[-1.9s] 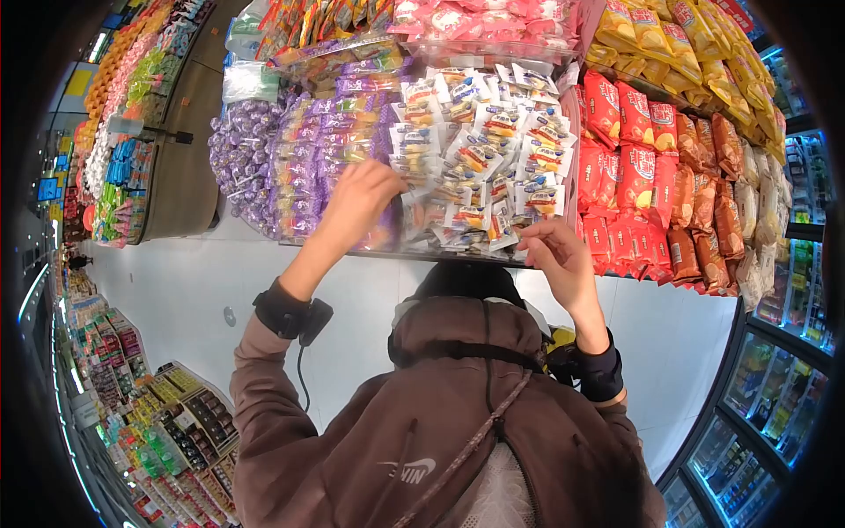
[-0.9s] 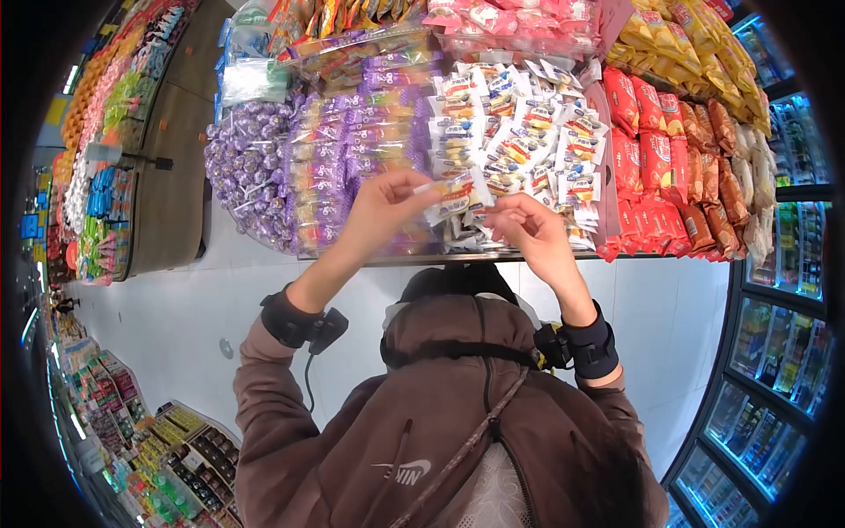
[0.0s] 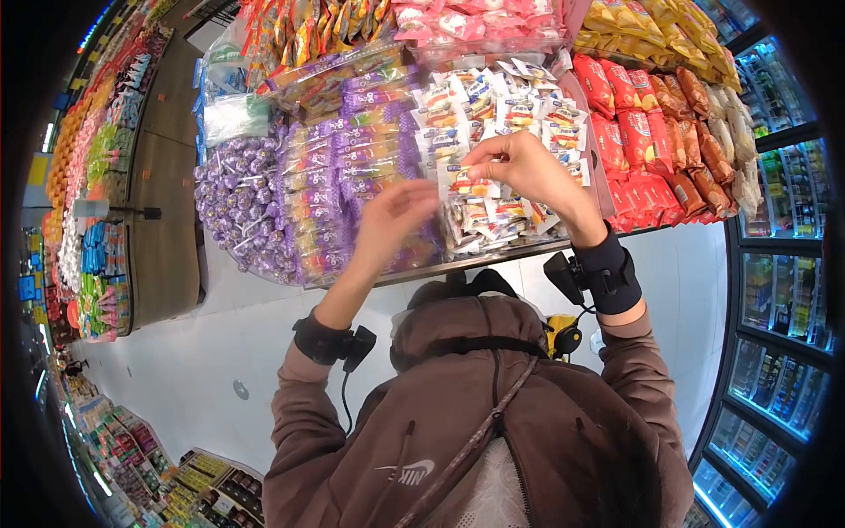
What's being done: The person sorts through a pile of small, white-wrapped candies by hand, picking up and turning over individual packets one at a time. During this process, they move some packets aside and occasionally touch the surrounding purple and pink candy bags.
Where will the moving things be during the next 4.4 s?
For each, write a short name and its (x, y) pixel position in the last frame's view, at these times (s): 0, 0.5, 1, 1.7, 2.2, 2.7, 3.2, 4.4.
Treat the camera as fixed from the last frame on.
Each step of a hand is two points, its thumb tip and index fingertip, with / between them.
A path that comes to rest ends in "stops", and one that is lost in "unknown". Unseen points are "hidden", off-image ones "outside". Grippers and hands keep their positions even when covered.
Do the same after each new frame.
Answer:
small white-wrapped candy packet: (467, 181) (462, 187) (469, 223) (478, 196) (481, 220) (500, 157) hidden hidden
left hand: (432, 201)/(431, 191) (434, 191)/(436, 182) (421, 227)/(426, 232) (442, 204)/(440, 195) (465, 232)/(462, 208) (495, 167)/(488, 154) (485, 165)/(484, 147) (530, 165)/(530, 170)
right hand: (470, 172)/(467, 165) (480, 174)/(477, 169) (503, 226)/(510, 232) (499, 188)/(504, 186) (502, 221)/(505, 212) (568, 218)/(565, 208) (581, 227)/(578, 217) (603, 200)/(598, 190)

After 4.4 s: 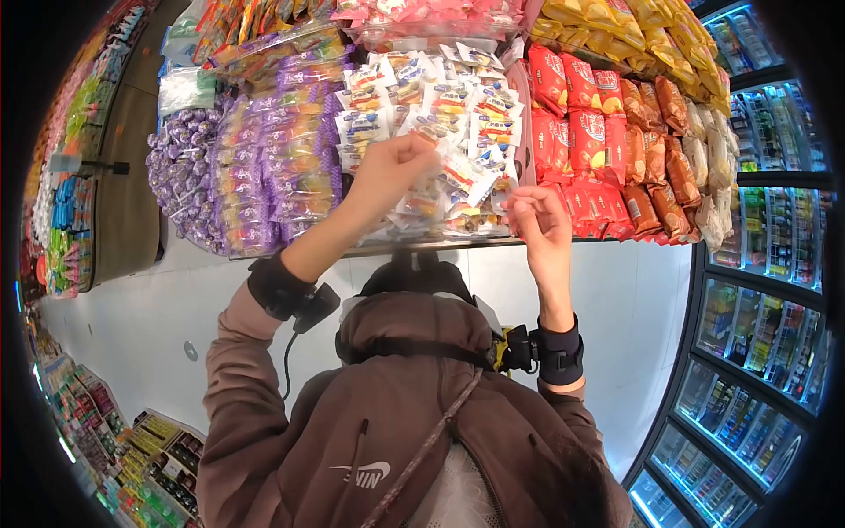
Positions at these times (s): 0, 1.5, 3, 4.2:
small white-wrapped candy packet: (458, 172) (462, 221) (417, 227) hidden
left hand: (435, 157)/(435, 163) (416, 230)/(418, 240) (400, 230)/(395, 216) (412, 218)/(422, 198)
right hand: (517, 204)/(515, 191) (490, 223)/(491, 221) (452, 237)/(452, 224) (488, 220)/(483, 210)

